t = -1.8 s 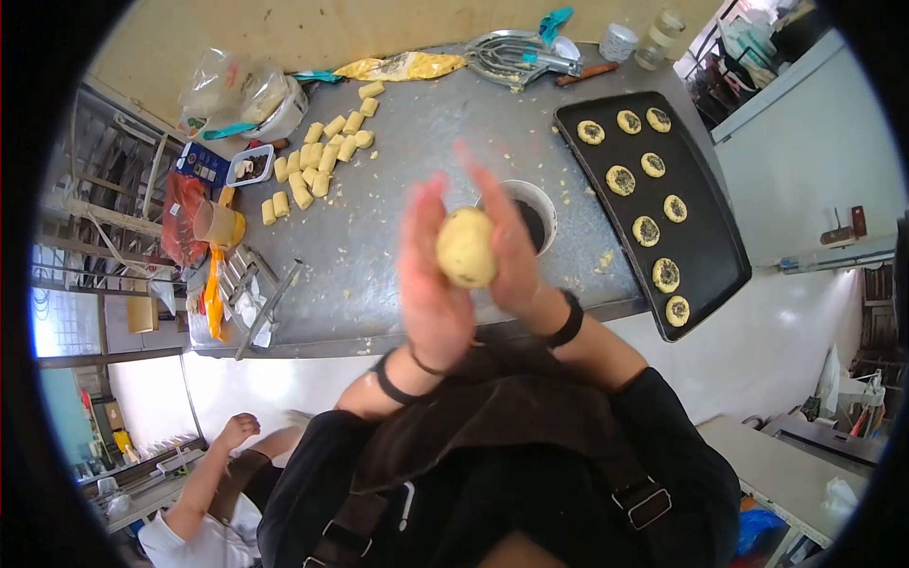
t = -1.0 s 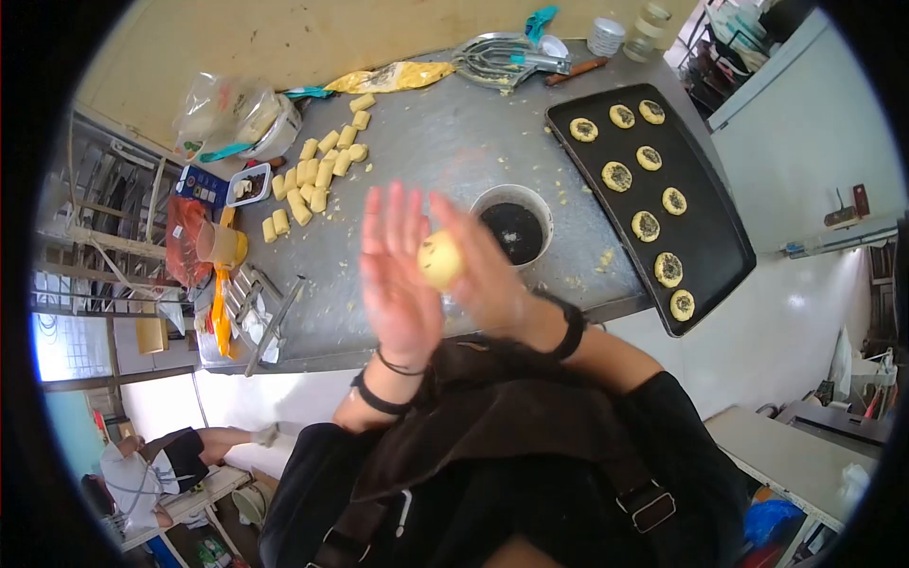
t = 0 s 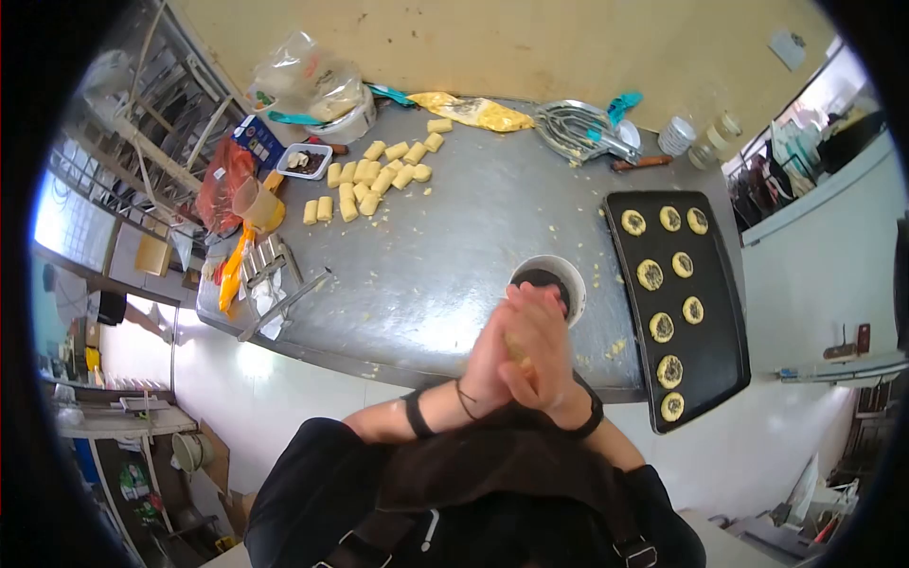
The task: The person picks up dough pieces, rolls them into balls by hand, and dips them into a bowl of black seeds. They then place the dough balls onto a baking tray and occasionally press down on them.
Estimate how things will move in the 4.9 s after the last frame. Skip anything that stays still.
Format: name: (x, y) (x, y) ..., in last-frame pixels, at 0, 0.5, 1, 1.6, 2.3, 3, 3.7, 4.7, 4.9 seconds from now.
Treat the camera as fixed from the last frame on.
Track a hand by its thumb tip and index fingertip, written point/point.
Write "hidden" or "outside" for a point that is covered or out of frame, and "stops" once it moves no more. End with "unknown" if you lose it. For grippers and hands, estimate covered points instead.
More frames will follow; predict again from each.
yellow dough piece: (521, 358) (500, 342) (480, 327) (489, 310) (490, 293) (561, 312) (586, 317) (705, 348) (703, 348)
left hand: (500, 313)/(518, 277) (502, 285)/(518, 285) (482, 258)/(515, 240) (503, 275)/(527, 280) (477, 273)/(516, 279) (555, 317)/(565, 305) (574, 299)/(580, 288) (589, 314)/(587, 318) (588, 315)/(586, 318)
right hand: (505, 358)/(506, 307) (503, 306)/(501, 289) (471, 350)/(469, 301) (485, 304)/(480, 277) (494, 295)/(497, 259) (702, 346)/(696, 315) (582, 335)/(596, 293) (704, 319)/(722, 310) (694, 319)/(713, 310)

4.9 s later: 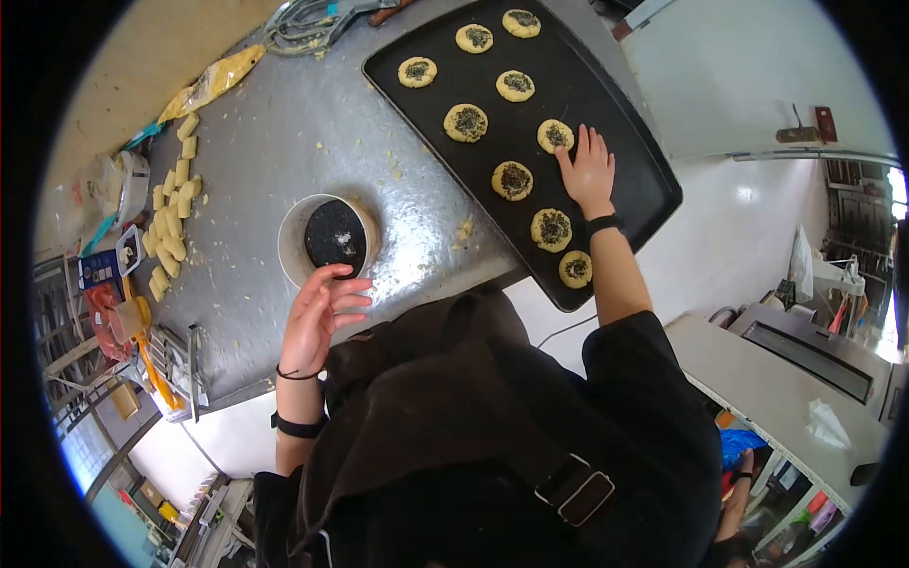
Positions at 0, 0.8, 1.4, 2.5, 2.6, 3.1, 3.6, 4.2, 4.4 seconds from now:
yellow dough piece: (156, 290) (156, 290) (156, 290) (199, 312) (211, 319) (227, 324) (250, 330) (211, 402) (227, 396)
left hand: (324, 282)/(347, 268) (275, 292)/(298, 271) (165, 291)/(152, 290) (186, 300)/(196, 286) (199, 297)/(211, 280) (228, 309)/(243, 287) (178, 343)/(205, 293) (179, 395)/(157, 314) (203, 437)/(167, 350)
right hand: (559, 149)/(585, 127) (586, 180)/(610, 161) (586, 191)/(604, 169) (189, 298)/(183, 268) (199, 305)/(192, 284) (211, 334)/(199, 313) (232, 283)/(223, 237) (208, 431)/(158, 354) (204, 360)/(180, 279)

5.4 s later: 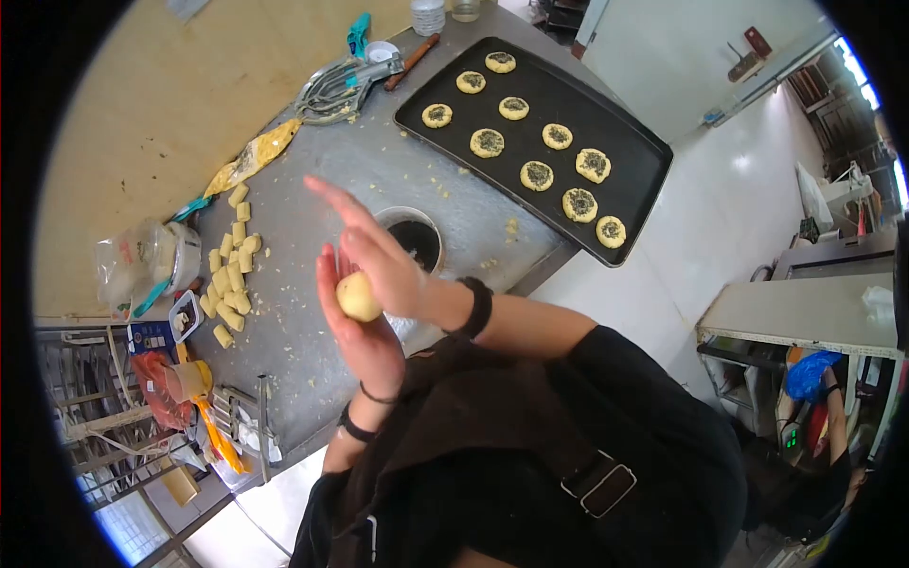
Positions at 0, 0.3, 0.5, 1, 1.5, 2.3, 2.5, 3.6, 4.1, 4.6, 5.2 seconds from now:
yellow dough piece: (358, 295) (335, 299) (376, 286) (416, 272) (452, 260) hidden hidden (629, 186) stops
left hand: (330, 315)/(320, 259) (303, 289)/(321, 241) (355, 276)/(386, 261) (407, 266)/(407, 251) (447, 254)/(441, 225) (431, 250)/(428, 238) (436, 245)/(434, 234) (269, 334)/(269, 331) (218, 319)/(211, 321) (242, 320)/(224, 331) (275, 302)/(251, 294)
right hand: (342, 247)/(314, 198) (329, 315)/(291, 252) (351, 252)/(329, 200) (554, 197)/(548, 164) (465, 285)/(446, 239) (615, 166)/(629, 145) (611, 156)/(623, 141) (626, 168)/(638, 148) (587, 195)/(600, 168) (540, 190)/(550, 171) (572, 223)/(575, 198)

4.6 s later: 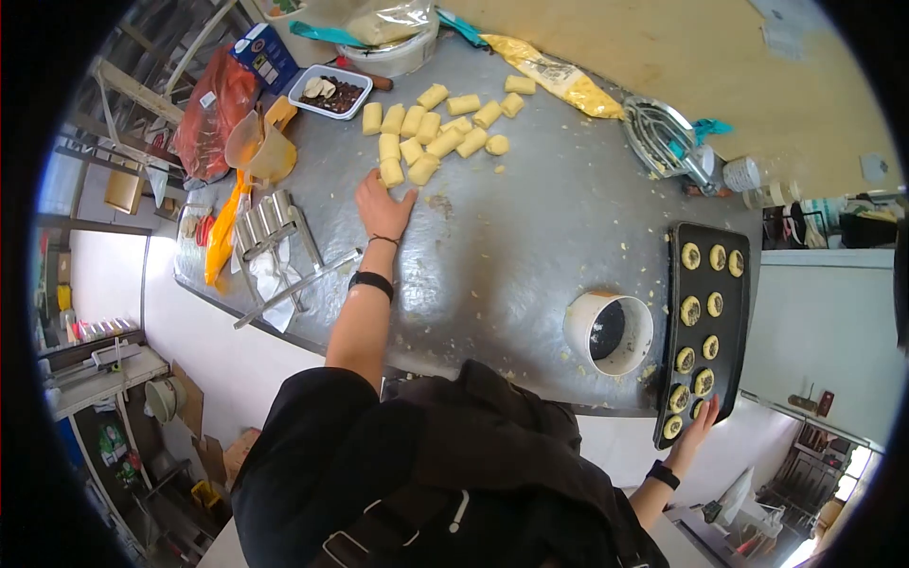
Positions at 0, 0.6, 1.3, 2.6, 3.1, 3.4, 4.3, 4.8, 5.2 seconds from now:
yellow dough piece: hidden hidden (518, 303) (697, 426) (702, 433) (709, 422) (681, 411) (672, 401) (658, 393)
left hand: (410, 189)/(377, 171) (467, 223)/(456, 188) (518, 281)/(528, 276) (680, 416)/(672, 362) (719, 426)/(732, 363) (707, 411)/(720, 363) (683, 372)/(702, 385) (659, 374)/(673, 372) (656, 370)/(667, 368)
right hand: (708, 404)/(715, 393) (706, 441)/(713, 426) (618, 381)/(645, 349) (755, 416)/(767, 366) (719, 442)/(723, 384) (745, 410)/(748, 361) (675, 420)/(694, 401) (683, 415)/(694, 390) (664, 405)/(667, 395)

